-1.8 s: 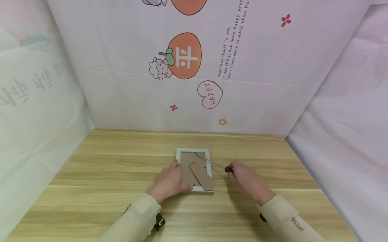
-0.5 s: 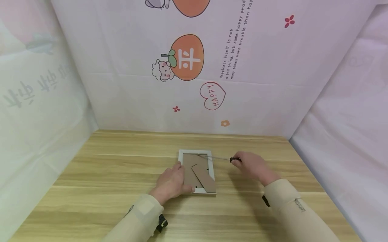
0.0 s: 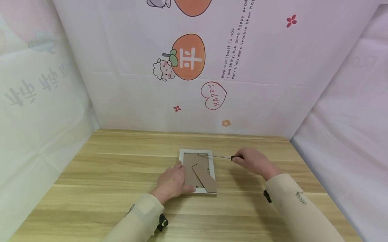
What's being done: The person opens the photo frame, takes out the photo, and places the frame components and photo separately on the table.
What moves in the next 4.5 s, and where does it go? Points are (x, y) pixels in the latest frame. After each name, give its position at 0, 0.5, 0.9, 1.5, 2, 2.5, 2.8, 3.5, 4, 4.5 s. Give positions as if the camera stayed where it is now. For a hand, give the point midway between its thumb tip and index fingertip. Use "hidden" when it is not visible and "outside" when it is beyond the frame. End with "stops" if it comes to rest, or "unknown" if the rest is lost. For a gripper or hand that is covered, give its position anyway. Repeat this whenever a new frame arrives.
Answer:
right hand: (237, 160) (236, 166) (238, 168) (239, 163) (239, 159) (238, 155) (238, 153) (240, 161) (240, 161) (239, 158)

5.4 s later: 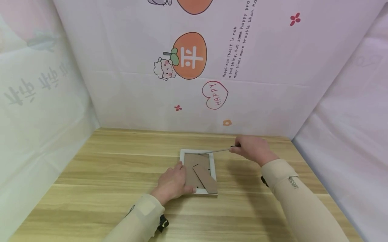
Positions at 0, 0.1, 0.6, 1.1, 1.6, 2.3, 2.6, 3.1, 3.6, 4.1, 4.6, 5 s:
black-handled screwdriver: (229, 149) (229, 149) (227, 154) (226, 152) (225, 145) (225, 142) (224, 141) (225, 141) (227, 145) stops
right hand: (238, 151) (238, 152) (238, 157) (236, 156) (234, 148) (233, 142) (233, 141) (233, 141) (235, 147) stops

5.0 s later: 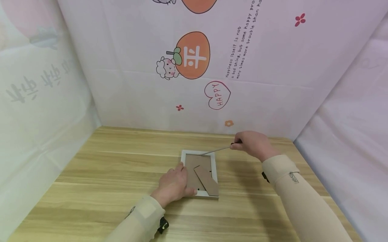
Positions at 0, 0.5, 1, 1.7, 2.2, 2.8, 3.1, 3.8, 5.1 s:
black-handled screwdriver: (229, 147) (231, 148) (230, 151) (228, 156) (228, 159) stops
left hand: (195, 181) (194, 181) (194, 181) (194, 183) (195, 189) (188, 181) (187, 179) (190, 185) (189, 178)
right hand: (238, 149) (240, 151) (241, 157) (238, 164) (239, 165) (239, 167) stops

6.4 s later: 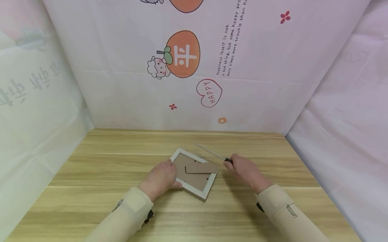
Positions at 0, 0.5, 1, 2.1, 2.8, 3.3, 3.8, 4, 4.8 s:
black-handled screwdriver: (222, 158) (223, 159) (224, 159) (223, 159) (220, 163) (218, 163) (216, 164) (216, 166) (217, 167)
left hand: (181, 178) (180, 185) (180, 187) (180, 175) stops
right hand: (233, 165) (234, 166) (234, 165) (233, 166) (229, 168) (228, 167) (227, 167) (227, 170) (228, 171)

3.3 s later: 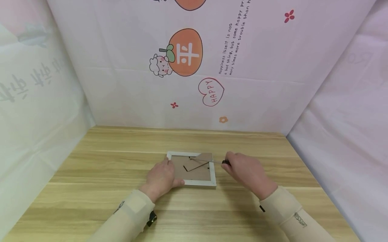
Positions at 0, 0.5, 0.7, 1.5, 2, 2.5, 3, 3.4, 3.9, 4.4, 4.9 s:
black-handled screwdriver: (220, 162) (217, 163) (218, 165) (219, 166) (219, 163) (216, 170) (217, 166) (218, 156) (219, 162) stops
right hand: (230, 166) (228, 167) (229, 170) (229, 171) (230, 168) (226, 176) (226, 170) (228, 161) (229, 166) (228, 165) (228, 162)

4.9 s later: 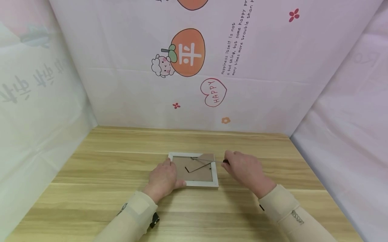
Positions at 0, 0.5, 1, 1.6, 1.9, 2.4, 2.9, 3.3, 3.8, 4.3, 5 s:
black-handled screwdriver: (221, 161) (219, 152) (219, 148) (219, 158) (219, 157) (219, 153) (218, 146) (217, 142) (218, 147) (219, 152) (217, 143)
right hand: (231, 163) (227, 155) (226, 150) (228, 162) (228, 162) (227, 157) (224, 149) (223, 143) (224, 151) (226, 155) (223, 145)

